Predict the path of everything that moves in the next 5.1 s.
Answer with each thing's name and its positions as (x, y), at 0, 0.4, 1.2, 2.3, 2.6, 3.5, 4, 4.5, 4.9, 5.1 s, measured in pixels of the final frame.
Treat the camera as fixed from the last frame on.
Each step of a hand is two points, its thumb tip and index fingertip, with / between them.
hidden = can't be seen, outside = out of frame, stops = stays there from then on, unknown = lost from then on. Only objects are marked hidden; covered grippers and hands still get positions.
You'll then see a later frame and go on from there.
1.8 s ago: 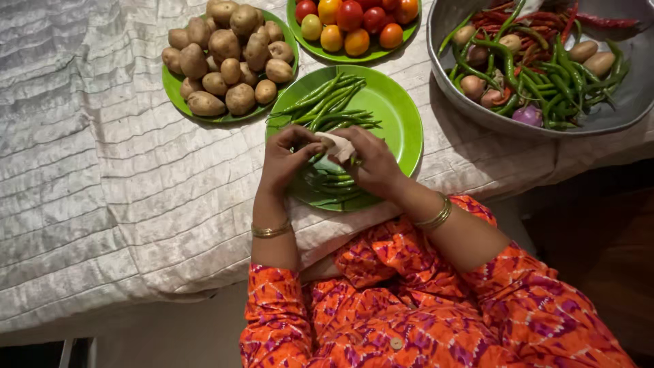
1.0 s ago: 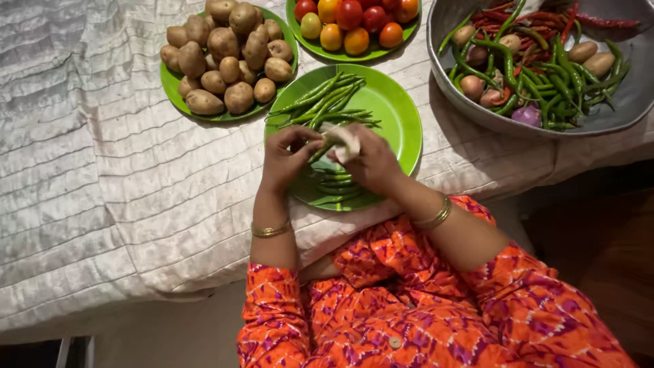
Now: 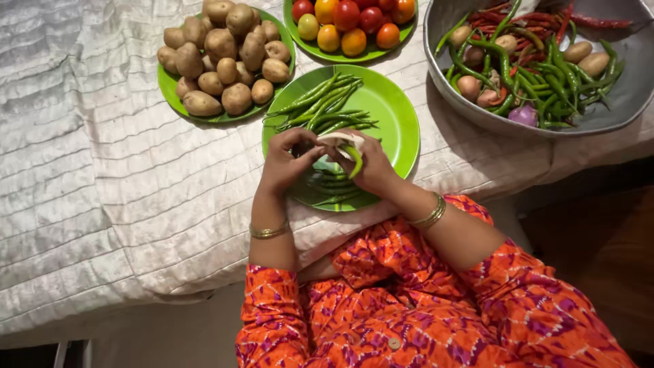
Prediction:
small white wiping cloth: (344, 142) (340, 158) (372, 143) (399, 108) (392, 110) (528, 71) (490, 90) (384, 124) (342, 162) (350, 157)
green chili: (355, 158) (349, 183) (332, 141) (344, 133) stops
long curved green chili: hidden hidden hidden hidden hidden hidden hidden (402, 81) (378, 135) (380, 132)
left hand: (324, 151)/(318, 145) (322, 161)/(325, 147) (315, 138)/(312, 135) (282, 117)/(280, 122) (295, 122)/(288, 123) (302, 125)/(292, 133) (302, 126)/(292, 133) (303, 125)/(293, 132) (319, 145)/(320, 144) (326, 153)/(324, 147)
right hand: (332, 155)/(324, 139) (330, 162)/(321, 151) (359, 135)/(351, 128) (381, 100)/(382, 100) (377, 108)/(376, 102) (528, 71)/(524, 64) (491, 92)/(502, 87) (377, 129)/(394, 99) (339, 168)/(341, 152) (343, 160)/(345, 146)

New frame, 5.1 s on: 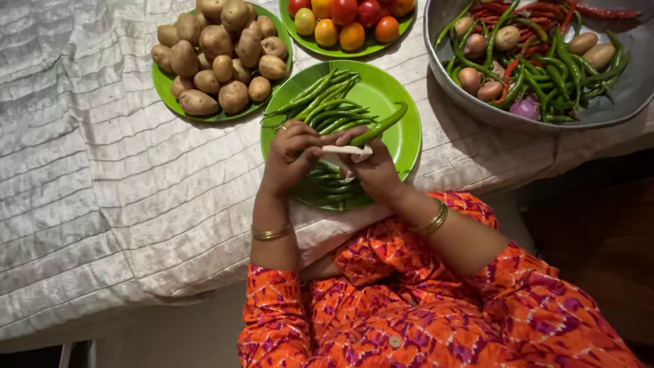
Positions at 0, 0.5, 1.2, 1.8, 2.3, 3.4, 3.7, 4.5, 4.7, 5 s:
small white wiping cloth: (347, 154) (344, 157) (358, 164) (357, 169) (363, 169) (349, 181) (359, 158) (336, 156) (337, 150) (340, 146)
long curved green chili: (378, 129) (370, 143) (337, 147) (307, 147) (310, 134) (302, 139) (301, 133) (302, 148) (311, 142) (312, 131)
left hand: (323, 151)/(321, 145) (318, 143)/(320, 137) (298, 131)/(298, 127) (265, 128)/(262, 116) (270, 129)/(253, 102) (292, 130)/(256, 105) (283, 131)/(267, 117) (317, 161)/(312, 152) (311, 153)/(303, 145) (302, 143)/(291, 140)
right hand: (341, 157)/(342, 143) (337, 153)/(334, 143) (362, 141)/(350, 160) (355, 149)/(348, 163) (360, 141)/(358, 165) (333, 172)/(320, 173) (346, 140)/(336, 139) (327, 157)/(320, 148) (327, 153)/(321, 149) (330, 151)/(324, 150)

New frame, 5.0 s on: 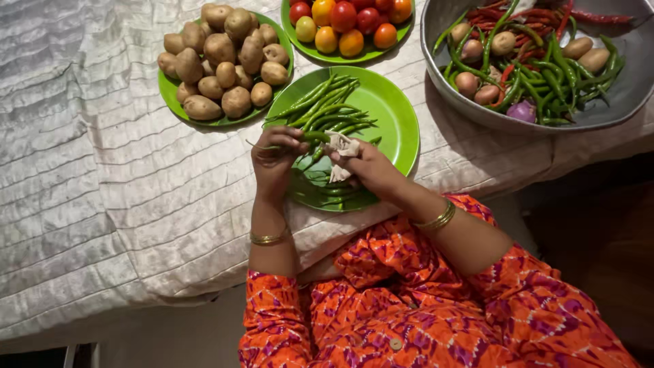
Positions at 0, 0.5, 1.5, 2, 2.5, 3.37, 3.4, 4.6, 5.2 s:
small white wiping cloth: (342, 151) (373, 113) (371, 99) (474, 81) (583, 89) (569, 91) (565, 91) (502, 106) (309, 128)
large metal bowl of vegetables: (536, 51) (536, 51) (536, 51) (536, 51) (526, 55) (543, 73) (544, 73) (514, 77) (514, 77)
long curved green chili: (315, 136) (321, 109) (323, 100) stops
left hand: (305, 148)/(294, 145) (297, 139)/(290, 128) (253, 132)/(268, 133) (242, 134)/(255, 140) (248, 134)/(259, 139) (251, 136)/(261, 140) (251, 136)/(262, 139) (260, 154)/(271, 155) (282, 162)/(278, 152)
right hand: (332, 156)/(327, 155) (366, 119)/(359, 108) (366, 102)/(364, 101) (465, 92)/(490, 75) (582, 94)/(593, 84) (563, 108)/(564, 90) (563, 111)/(564, 91) (519, 121)/(512, 106) (305, 128)/(298, 114)

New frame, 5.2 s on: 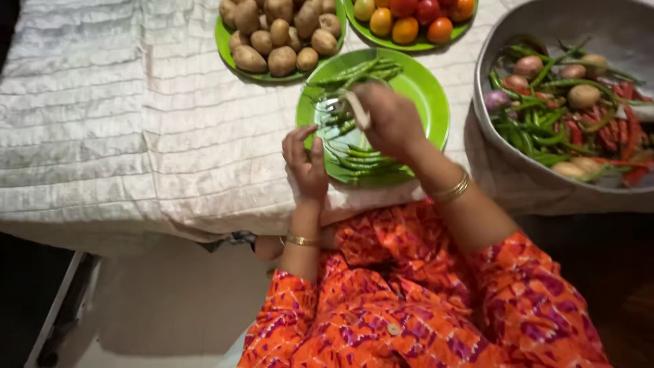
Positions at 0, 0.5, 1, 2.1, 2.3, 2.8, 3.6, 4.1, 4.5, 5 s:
small white wiping cloth: (357, 109) (365, 152) (371, 150) (359, 157) (353, 159) (353, 159) (418, 100) (408, 111) (415, 109) (368, 140)
long straight green chili: (329, 98) (337, 124) (344, 146) (364, 179) (364, 181) (335, 154) (364, 113) (380, 116) (382, 113) (384, 100)
left hand: (319, 138)/(316, 127) (355, 140)/(347, 141) (312, 143)/(314, 147) (336, 151)/(331, 147) (340, 155)/(337, 147) (315, 140)/(314, 143) (315, 136)/(309, 131) (346, 145)/(339, 137) stops
right hand: (352, 109)/(350, 93) (359, 149)/(360, 139) (365, 153)/(364, 143) (367, 139)/(343, 144) (350, 144)/(333, 142) (339, 169)/(343, 173) (403, 97)/(403, 97) (398, 101)/(390, 105) (410, 95)/(391, 104) (352, 135)/(343, 138)

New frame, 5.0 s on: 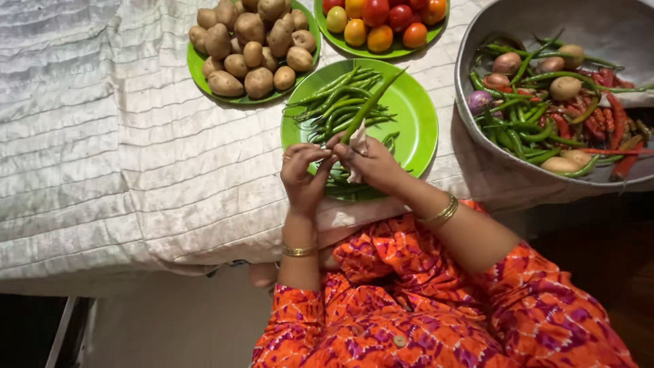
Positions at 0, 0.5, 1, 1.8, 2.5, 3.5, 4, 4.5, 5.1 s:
small white wiping cloth: (357, 148) (385, 123) (398, 116) (415, 107) (437, 93) (379, 125) (419, 106) (385, 126) (359, 146)
long straight green chili: (368, 107) (369, 117) (373, 120) (376, 121) (376, 121) (375, 115) (376, 122) (373, 113) (376, 107)
right hand: (340, 145)/(331, 149) (369, 119)/(363, 120) (379, 110)/(372, 113) (399, 96)/(394, 100) (419, 84)/(416, 87) (359, 128)/(357, 126) (403, 98)/(400, 99) (367, 121)/(363, 119) (339, 154)/(337, 147)

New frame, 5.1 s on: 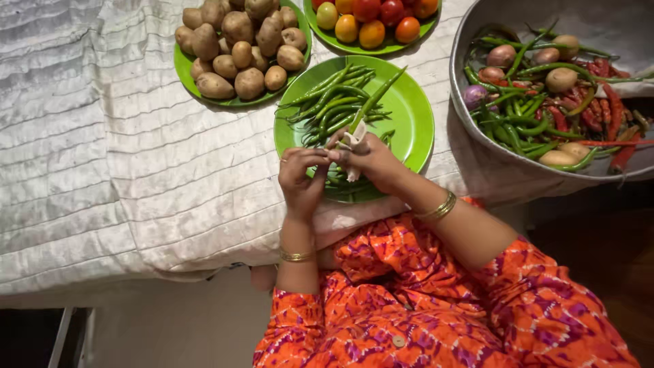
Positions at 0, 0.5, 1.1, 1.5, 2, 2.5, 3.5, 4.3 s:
small white wiping cloth: (354, 144) (379, 121) (421, 89) (415, 88) (406, 92) (396, 103) (550, 71) (574, 77)
long straight green chili: (369, 105) (374, 106) (368, 117) (359, 116) (357, 124) stops
left hand: (329, 160)/(326, 162) (333, 159)/(329, 162) (327, 155)/(324, 157) (316, 145)/(305, 139) (315, 149)/(308, 141) (314, 155)/(314, 148) (313, 155)/(313, 149) (304, 154)/(305, 148)
right hand: (334, 153)/(332, 147) (356, 128)/(356, 124) (400, 90)/(400, 88) (395, 95)/(395, 92) (393, 102)/(392, 93) (401, 121)/(393, 101) (538, 87)/(551, 71) (555, 66)/(569, 53)

